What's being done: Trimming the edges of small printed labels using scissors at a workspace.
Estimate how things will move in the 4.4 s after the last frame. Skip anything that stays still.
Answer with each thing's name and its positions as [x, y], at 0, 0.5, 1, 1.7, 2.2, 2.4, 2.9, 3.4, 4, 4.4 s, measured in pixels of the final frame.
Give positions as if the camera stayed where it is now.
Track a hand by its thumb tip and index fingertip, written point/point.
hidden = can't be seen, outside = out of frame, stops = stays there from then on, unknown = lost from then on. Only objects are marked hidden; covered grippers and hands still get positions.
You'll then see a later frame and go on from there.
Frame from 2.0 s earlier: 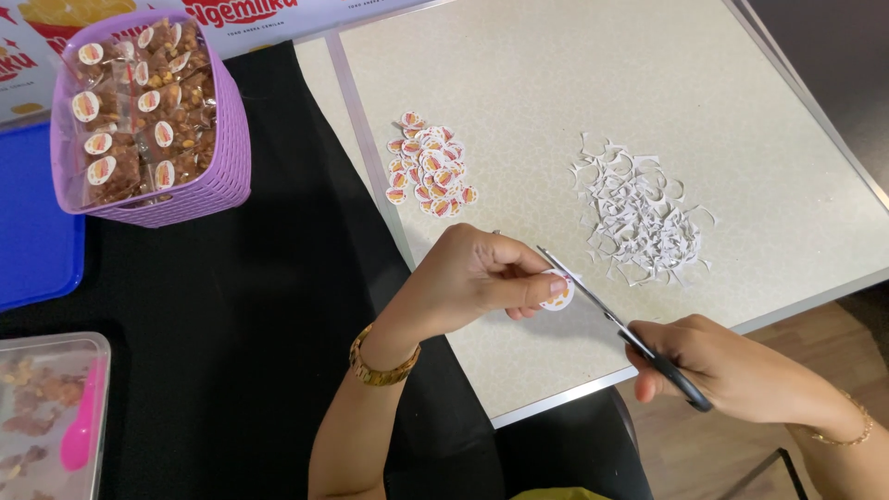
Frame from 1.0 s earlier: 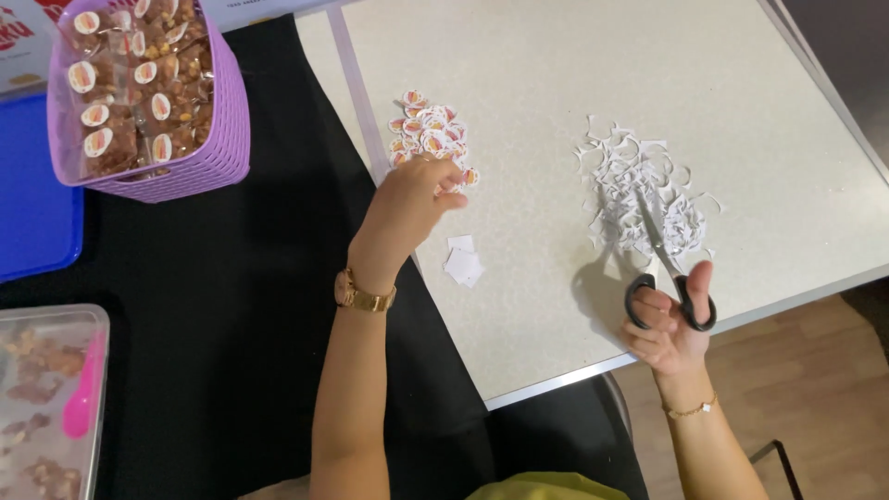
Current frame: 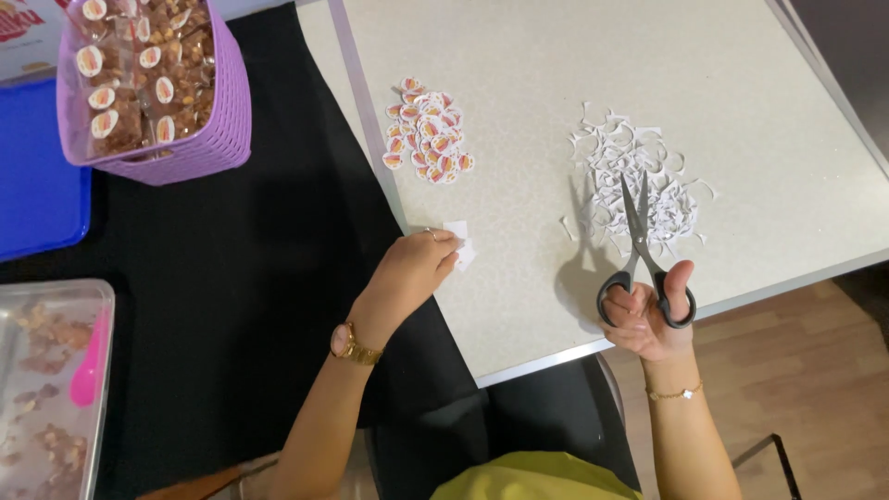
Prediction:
black-handled scissors: [640, 244] [635, 246] [634, 246] [621, 253] [547, 315] [539, 328] [541, 391] [545, 404] [556, 427] [558, 444]
printed label with white border: hidden hidden [460, 246] [444, 231] [489, 295] [482, 303] [510, 342] [526, 372] [534, 408] [531, 408]
left hand: [455, 256]/[457, 247] [451, 265]/[453, 251] [444, 263]/[449, 249] [443, 237]/[436, 228] [477, 294]/[460, 283] [476, 305]/[470, 291] [515, 353]/[478, 312] [522, 383]/[487, 340] [532, 418]/[509, 392] [531, 417]/[521, 399]
right hand: [694, 266]/[634, 306] [684, 266]/[623, 308] [677, 263]/[621, 305] [640, 277]/[584, 309] [515, 373]/[495, 341] [520, 381]/[499, 362] [567, 481]/[508, 428] outside/[505, 445] outside/[546, 478] outside/[548, 492]

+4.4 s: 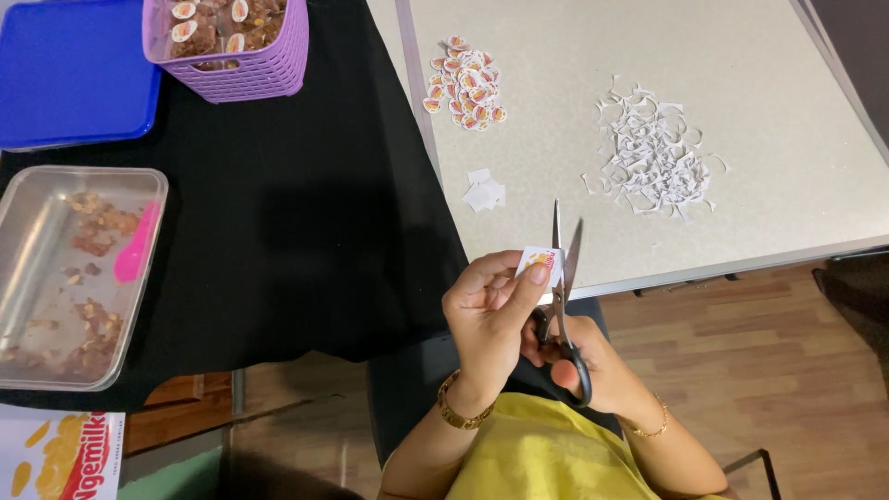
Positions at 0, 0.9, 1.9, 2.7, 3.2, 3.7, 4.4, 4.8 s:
black-handled scissors: [560, 304] [566, 305] [572, 307] [575, 308] [578, 303] [585, 303] stops
left hand: [539, 273]/[531, 262] [543, 276]/[534, 265] [542, 274]/[539, 265] [547, 273]/[545, 269] [547, 267]/[548, 263] [555, 269]/[544, 251] [549, 266]/[535, 238] [548, 268]/[547, 260]
right hand: [571, 372]/[544, 362] [580, 371]/[554, 366] [596, 374]/[574, 374] [602, 370]/[571, 370] [606, 369]/[586, 369] [616, 368]/[598, 369] [613, 371]/[601, 374] [612, 371]/[601, 376]

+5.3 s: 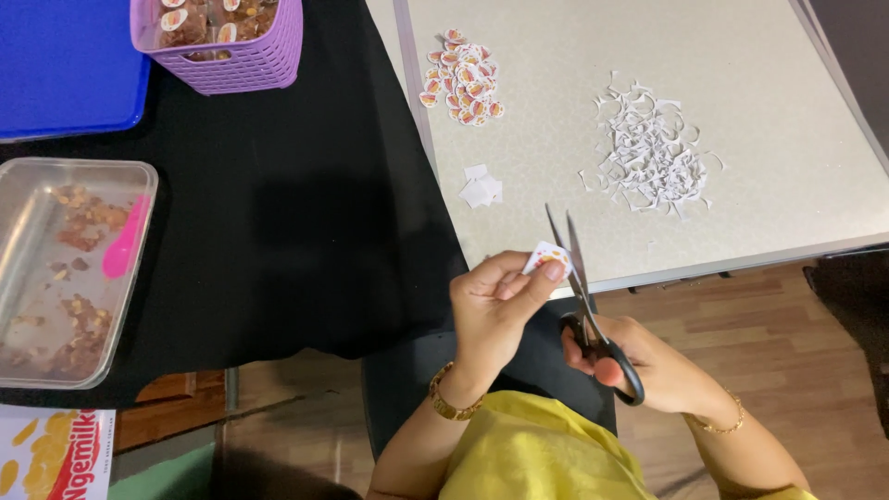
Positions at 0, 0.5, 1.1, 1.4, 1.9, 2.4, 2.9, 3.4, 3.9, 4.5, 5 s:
black-handled scissors: [583, 303] [584, 301] [586, 300] [585, 297] [586, 299] [586, 301] [585, 301] [587, 305] [593, 311] [590, 312] [592, 319]
printed label with white border: [549, 262] [545, 263] [552, 266] [547, 264] [550, 265] [550, 270] [547, 272] [545, 274] [552, 278] [553, 284] [552, 289]
left hand: [554, 269]/[548, 274] [553, 270]/[544, 276] [560, 272]/[550, 278] [556, 269]/[551, 273] [558, 272]/[541, 290] [556, 273]/[546, 289] [553, 273]/[542, 290] [549, 271]/[541, 285] [555, 276]/[554, 281] [559, 282]/[558, 286] [561, 289]/[557, 291]
right hand: [615, 365]/[584, 373] [617, 363]/[594, 369] [621, 363]/[592, 372] [621, 363]/[596, 370] [622, 367]/[596, 373] [623, 367]/[603, 372] [602, 363]/[615, 375] [609, 365]/[627, 377] [633, 376]/[615, 381] [631, 376]/[612, 382] [632, 380]/[625, 383]

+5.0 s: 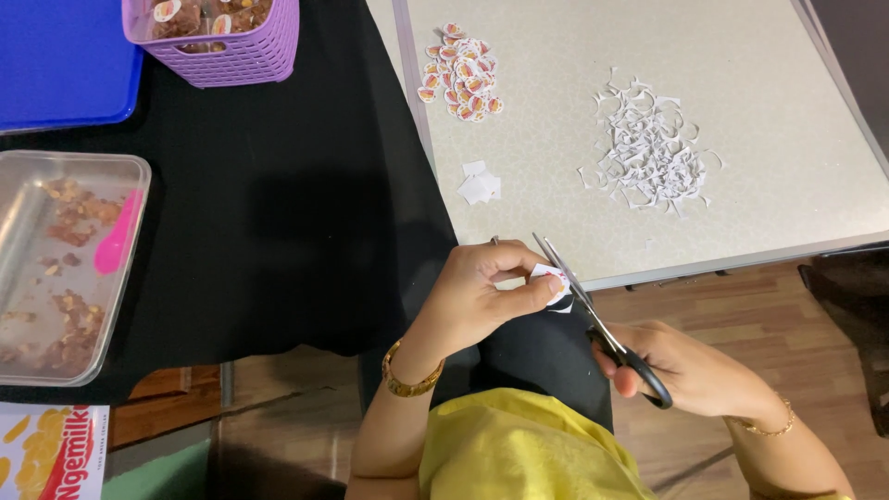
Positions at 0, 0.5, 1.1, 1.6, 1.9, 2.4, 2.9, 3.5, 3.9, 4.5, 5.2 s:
black-handled scissors: [590, 314] [597, 294] [591, 304] [592, 303] [591, 302] [593, 301] [594, 304] [599, 301] [595, 301] stops
printed label with white border: [550, 283] [558, 252] [560, 270] [560, 267] [560, 267] [560, 267] [560, 274] [562, 262] [563, 268] stops
left hand: [559, 284]/[555, 285] [563, 267]/[563, 256] [568, 275]/[564, 274] [568, 272]/[562, 274] [567, 272]/[560, 274] [567, 271]/[562, 273] [564, 276]/[561, 280] [567, 263]/[569, 263] [570, 269]/[565, 271] [572, 264]/[569, 276] [569, 267]/[565, 279]
right hand: [630, 375]/[622, 378] [625, 358]/[605, 369] [631, 364]/[596, 371] [628, 363]/[593, 369] [624, 363]/[596, 368] [629, 363]/[605, 368] [635, 370]/[619, 373] [633, 365]/[607, 371] stops

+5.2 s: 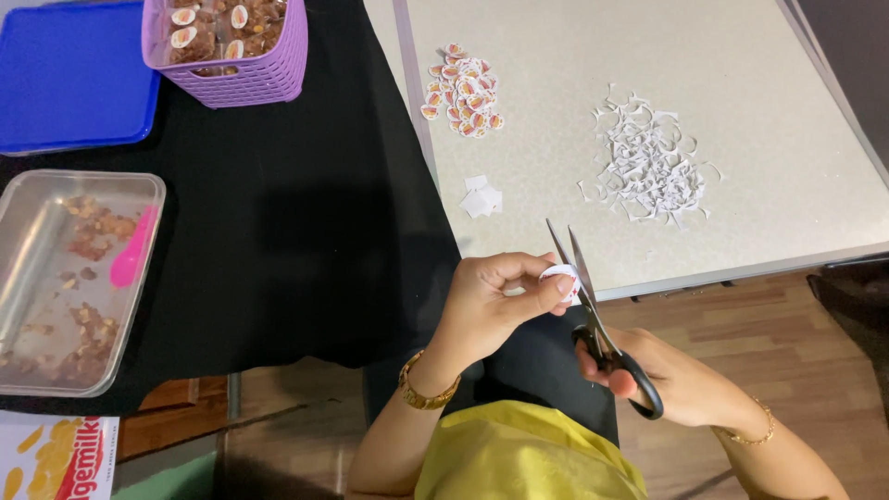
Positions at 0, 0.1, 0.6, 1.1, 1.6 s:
printed label with white border: [560, 283] [558, 284] [548, 286] stops
left hand: [568, 281]/[565, 293] [566, 282]/[562, 296] [556, 287]/[555, 292] [552, 287]/[554, 295] [550, 286]/[543, 303]
right hand: [630, 375]/[602, 383] [630, 376]/[603, 384] [625, 377]/[606, 384] [629, 379]/[618, 388] [612, 377]/[624, 385]

